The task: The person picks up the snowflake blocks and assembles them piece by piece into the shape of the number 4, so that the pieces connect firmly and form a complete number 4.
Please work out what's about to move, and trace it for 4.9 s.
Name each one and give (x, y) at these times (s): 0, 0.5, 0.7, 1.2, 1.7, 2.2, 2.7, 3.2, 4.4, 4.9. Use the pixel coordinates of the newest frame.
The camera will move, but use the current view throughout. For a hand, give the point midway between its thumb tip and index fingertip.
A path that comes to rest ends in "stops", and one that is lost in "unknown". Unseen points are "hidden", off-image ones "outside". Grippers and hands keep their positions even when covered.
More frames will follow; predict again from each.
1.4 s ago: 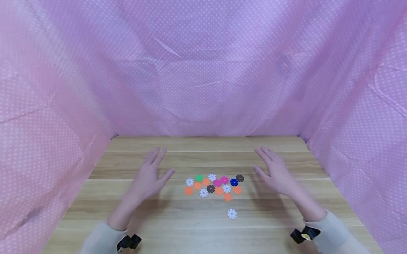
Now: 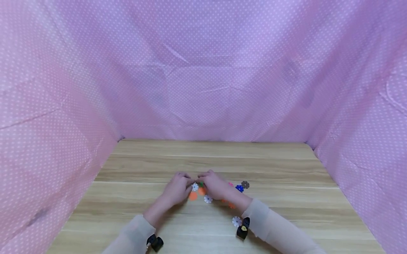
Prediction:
white snowflake block: (195, 187) (196, 187) (195, 187) (193, 192) (188, 197) (189, 197) (198, 165) (203, 164) (206, 166) (206, 167)
green snowflake block: (201, 184) (203, 182) (205, 181) (211, 177) (212, 179) (211, 179) (212, 165) (211, 162) (213, 165) (213, 167)
left hand: (192, 185) (193, 188) (192, 189) (190, 194) (187, 200) (189, 200) (198, 169) (202, 166) (207, 169) (207, 169)
right hand: (197, 183) (200, 186) (201, 185) (207, 182) (208, 183) (207, 182) (211, 163) (210, 161) (213, 164) (213, 165)

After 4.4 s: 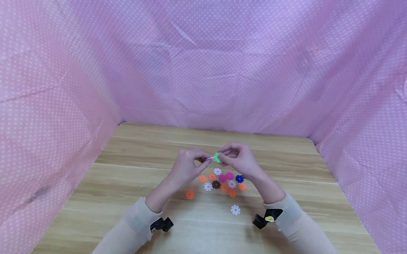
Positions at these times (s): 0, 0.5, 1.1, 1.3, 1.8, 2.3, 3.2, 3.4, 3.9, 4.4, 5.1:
white snowflake block: (210, 158) (210, 159) (211, 161) (212, 161) (212, 158) (207, 151) (203, 146) (204, 146) (206, 148) (209, 149) (210, 148)
green snowflake block: (217, 157) (217, 159) (218, 161) (218, 162) (218, 158) (215, 150) (211, 146) (211, 146) (214, 147) (217, 149) (218, 149)
brown snowflake block: (247, 176) (247, 176) (247, 176) (247, 176) (247, 176) (247, 176) (246, 176) (244, 174) (246, 175) (247, 153) (232, 148)
left hand: (210, 160) (211, 161) (211, 163) (211, 165) (213, 160) (206, 153) (202, 150) (202, 150) (205, 150) (209, 151) (210, 150)
right hand: (217, 156) (217, 157) (217, 159) (217, 161) (218, 155) (241, 152) (247, 179) (245, 178) (247, 175) (247, 154) (232, 149)

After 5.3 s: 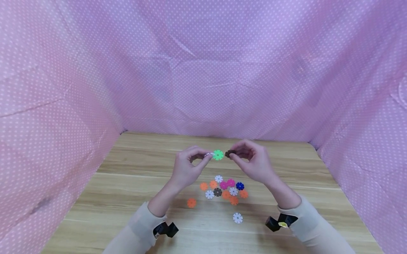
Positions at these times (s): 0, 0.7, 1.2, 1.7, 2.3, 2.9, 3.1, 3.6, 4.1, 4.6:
right hand: (230, 155) (227, 156) (230, 159) (231, 158) (238, 160) (242, 165) (242, 167) (239, 177) (237, 191) (239, 190)

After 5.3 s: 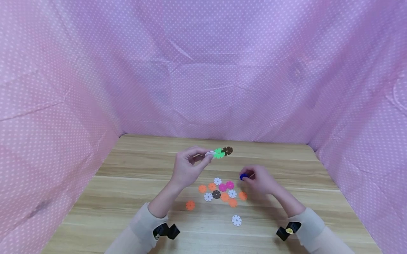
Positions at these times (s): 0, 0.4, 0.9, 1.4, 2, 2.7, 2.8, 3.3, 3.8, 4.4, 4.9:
blue snowflake block: (244, 176) (244, 159) (244, 149) (239, 151) (238, 153) (232, 153) (232, 153) (232, 154) (232, 155) (231, 152) (232, 151)
right hand: (241, 180) (241, 161) (243, 150) (240, 151) (238, 152) (233, 153) (233, 153) (232, 153) (232, 154) (237, 149) (243, 158)

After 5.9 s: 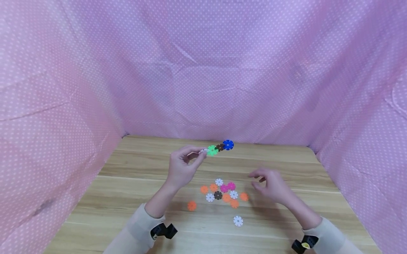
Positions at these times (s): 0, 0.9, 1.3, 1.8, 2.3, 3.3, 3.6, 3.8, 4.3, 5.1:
orange snowflake block: (244, 197) (244, 197) (244, 197) (244, 197) (245, 193) (253, 171) (255, 162) (255, 156) (254, 148) (248, 146)
right hand: (251, 182) (246, 196) (245, 199) (243, 200) (245, 195) (254, 172) (256, 164) (256, 157) (256, 149) (250, 147)

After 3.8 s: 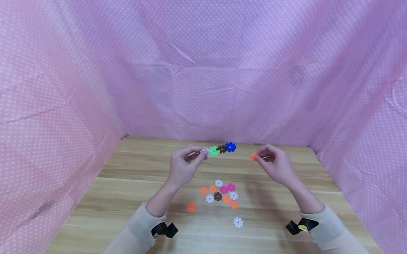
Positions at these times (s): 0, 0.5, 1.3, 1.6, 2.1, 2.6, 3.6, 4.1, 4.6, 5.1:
orange snowflake block: (254, 157) (253, 148) (247, 146) (245, 147) (244, 149) (243, 149) (242, 150) (238, 145) stops
right hand: (256, 158) (255, 149) (249, 148) (246, 149) (245, 150) (244, 151) (242, 153) (241, 171) (234, 198) (229, 206)

